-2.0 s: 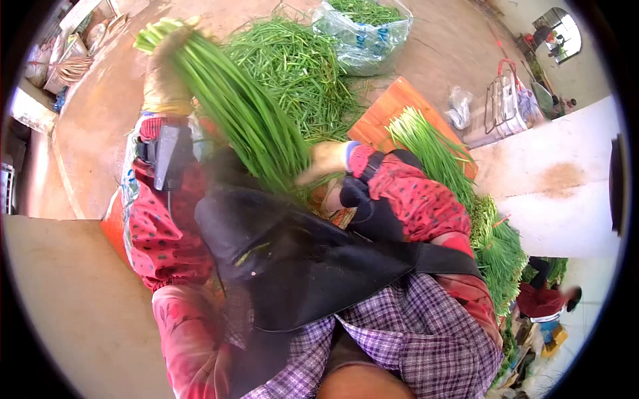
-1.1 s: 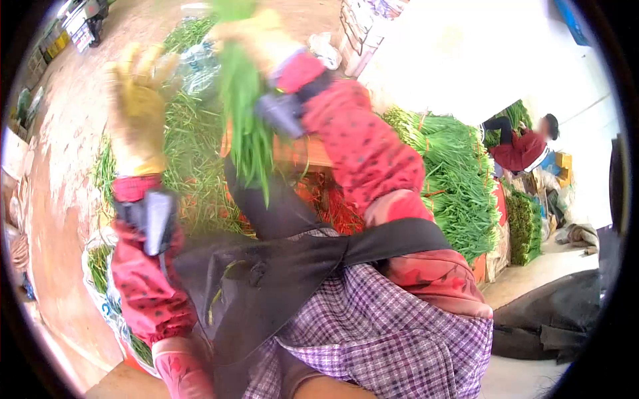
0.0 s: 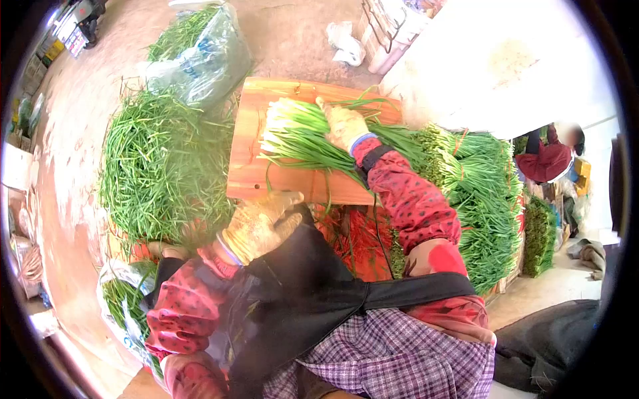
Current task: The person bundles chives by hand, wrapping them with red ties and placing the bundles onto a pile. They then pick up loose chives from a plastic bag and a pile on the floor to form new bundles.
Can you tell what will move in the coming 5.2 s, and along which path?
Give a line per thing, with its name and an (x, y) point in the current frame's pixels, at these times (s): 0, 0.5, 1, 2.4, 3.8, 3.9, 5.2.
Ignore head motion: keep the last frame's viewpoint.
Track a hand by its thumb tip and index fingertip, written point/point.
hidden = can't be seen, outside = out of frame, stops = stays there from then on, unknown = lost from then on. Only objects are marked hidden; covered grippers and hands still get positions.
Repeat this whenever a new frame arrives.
bunch of green chives: (329, 138) (350, 133) (352, 135) (337, 136) (336, 135) (337, 136) (349, 129)
left hand: (295, 219)/(300, 194) (310, 163)/(321, 115) (304, 145)/(311, 116) (303, 150)/(308, 119) (307, 150)/(311, 114) (310, 154)/(311, 117) (321, 152)/(314, 115)
right hand: (329, 134)/(323, 100) (328, 137)/(323, 112) (319, 126)/(314, 113) (351, 106)/(355, 106) (314, 115)/(313, 115) (333, 106)/(334, 102) (320, 124)/(319, 126)

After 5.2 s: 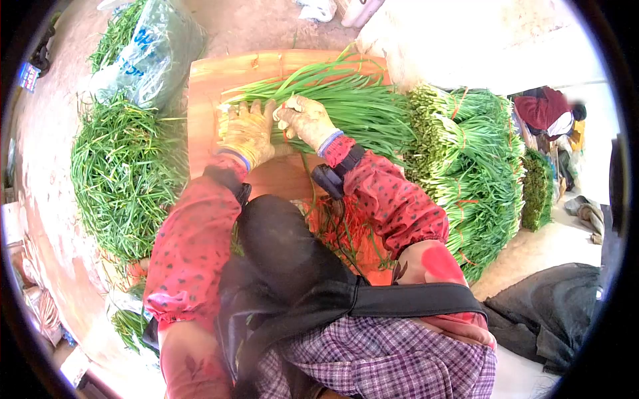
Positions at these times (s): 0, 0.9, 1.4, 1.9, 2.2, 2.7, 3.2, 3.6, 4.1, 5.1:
left hand: (285, 147)/(270, 100) (270, 92)/(264, 84) (286, 75)/(272, 72) (278, 94)/(275, 91) (278, 94)/(276, 92) (278, 96)/(279, 92) (274, 97)/(279, 94) (274, 98)/(277, 99) (284, 95)/(280, 95) (280, 143)/(270, 98)
right hand: (278, 112)/(278, 114) (279, 119)/(279, 110) (281, 120)/(278, 106) (287, 104)/(283, 109) (283, 105)/(283, 113) (281, 105)/(283, 111) (280, 106)/(283, 111) (281, 106)/(284, 110) (279, 108)/(285, 107) (292, 203)/(291, 205)

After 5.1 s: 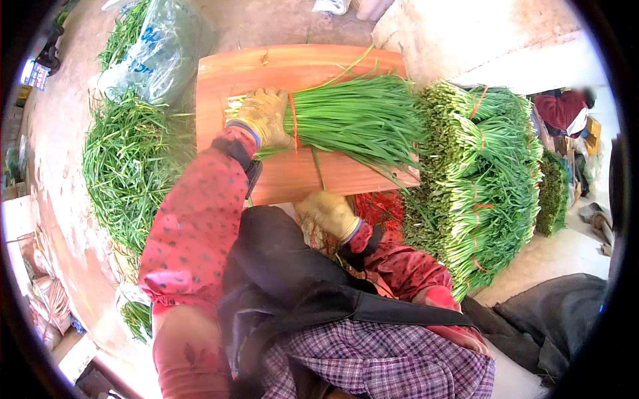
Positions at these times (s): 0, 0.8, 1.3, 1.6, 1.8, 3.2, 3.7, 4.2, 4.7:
bunch of green chives: (329, 118) (341, 93) (320, 56) (326, 60) (331, 63) (314, 102) (304, 110) (303, 101) (282, 112)
red plastic tie: (294, 120) (283, 118) (289, 129) (292, 136) (295, 140) (299, 95) (300, 81) (289, 110) (280, 103)
left hand: (289, 143)/(279, 96) (294, 153)/(273, 90) (291, 160)/(286, 103) (274, 147)/(288, 119) (290, 157)/(306, 98) (284, 151)/(267, 110) (287, 143)/(268, 81) (246, 142)/(265, 90) (247, 172)/(238, 139)
right hand: (300, 207)/(300, 208) (283, 151)/(287, 118) (298, 144)/(301, 115) (292, 150)/(296, 121) (298, 141)/(297, 121) (297, 107)/(290, 113) (295, 89)/(290, 97) (296, 85)/(292, 92) (296, 98)/(289, 110)

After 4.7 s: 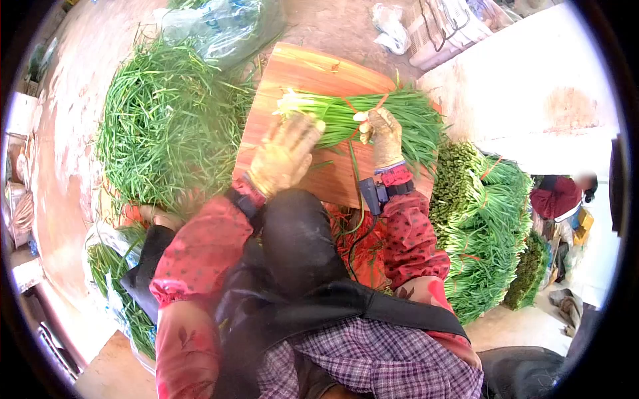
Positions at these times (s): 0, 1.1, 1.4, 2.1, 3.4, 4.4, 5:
bunch of green chives: (359, 118) (374, 124) (383, 127) (378, 150) (375, 126) (398, 113) (386, 131)
red plastic tie: (357, 110) (367, 115) (364, 106) (354, 155) (345, 141) (368, 134) (358, 135)
left hand: (308, 155)/(318, 124) (341, 151)/(342, 95) (344, 151)/(348, 95) (343, 135)/(353, 133) (340, 127)/(340, 103) (372, 149)/(359, 111) (330, 147)/(335, 117)
right hand: (372, 111)/(362, 118) (368, 122)/(360, 128) (362, 113)/(358, 118) (346, 180)/(341, 185) (347, 183)/(339, 186) (378, 172)/(389, 155) (368, 122)/(363, 119)

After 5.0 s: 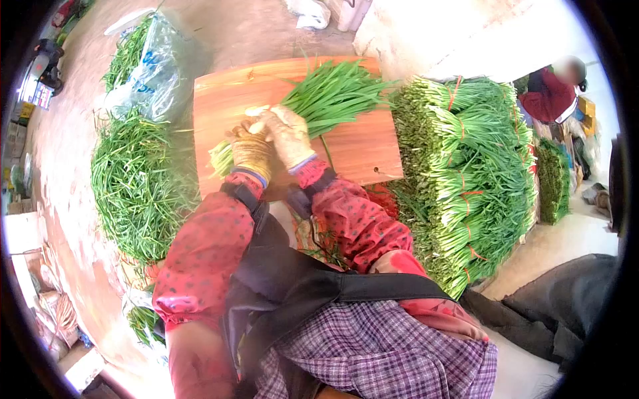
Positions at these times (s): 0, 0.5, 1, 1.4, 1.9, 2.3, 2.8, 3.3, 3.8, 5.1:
bunch of green chives: (300, 112) (300, 107) (304, 99) (248, 118) (269, 173) (253, 221) (180, 251) (163, 271) (156, 276) (181, 258)
red plastic tie: (270, 131) (264, 135) (313, 128) (263, 137) (286, 221) (258, 263) (215, 292) (202, 303) (195, 302) (213, 280)
left hand: (264, 149)/(255, 122) (269, 145)/(254, 128) (294, 131)/(318, 126) (221, 150)/(270, 126) (259, 228)/(297, 186) (213, 262)/(287, 255) (184, 302)/(209, 262) (184, 309)/(184, 274) (178, 312)/(181, 276) (196, 286)/(199, 263)
right hand: (263, 117)/(259, 116) (273, 157)/(269, 147) (332, 192)/(334, 129) (375, 215)/(374, 202) (345, 259)/(414, 171) (425, 70)/(429, 57) (163, 233)/(188, 207) (171, 270)/(183, 254) (177, 269)/(183, 262) (196, 221)/(197, 221)

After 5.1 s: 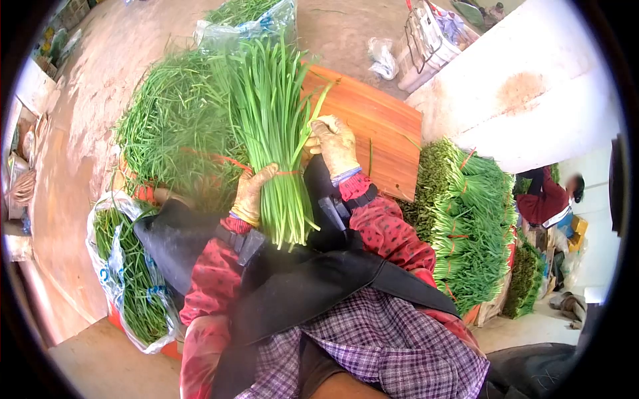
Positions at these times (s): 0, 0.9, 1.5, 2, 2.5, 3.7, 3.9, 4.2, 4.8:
bunch of green chives: (275, 142) (263, 124) (250, 128) (253, 146) (279, 155) (252, 156) (260, 149) (246, 144) (436, 167)
red plastic tie: (287, 174) (273, 170) (262, 200) (267, 206) (280, 217) (264, 207) (278, 208) (250, 158) (428, 175)
left hand: (274, 168)/(278, 158) (238, 169)/(239, 150) (244, 159)/(243, 138) (244, 166)/(234, 142) (258, 168)/(254, 146) (238, 161)/(238, 146) (258, 163)/(256, 150) (216, 129)/(228, 124) (388, 112)/(385, 107)
right hand: (315, 121)/(310, 123) (280, 145)/(259, 144) (249, 149)/(258, 128) (316, 111)/(316, 98) (350, 50)/(353, 43) (269, 152)/(273, 143) (265, 132)/(269, 120) (360, 97)/(362, 99) (446, 185)/(422, 163)

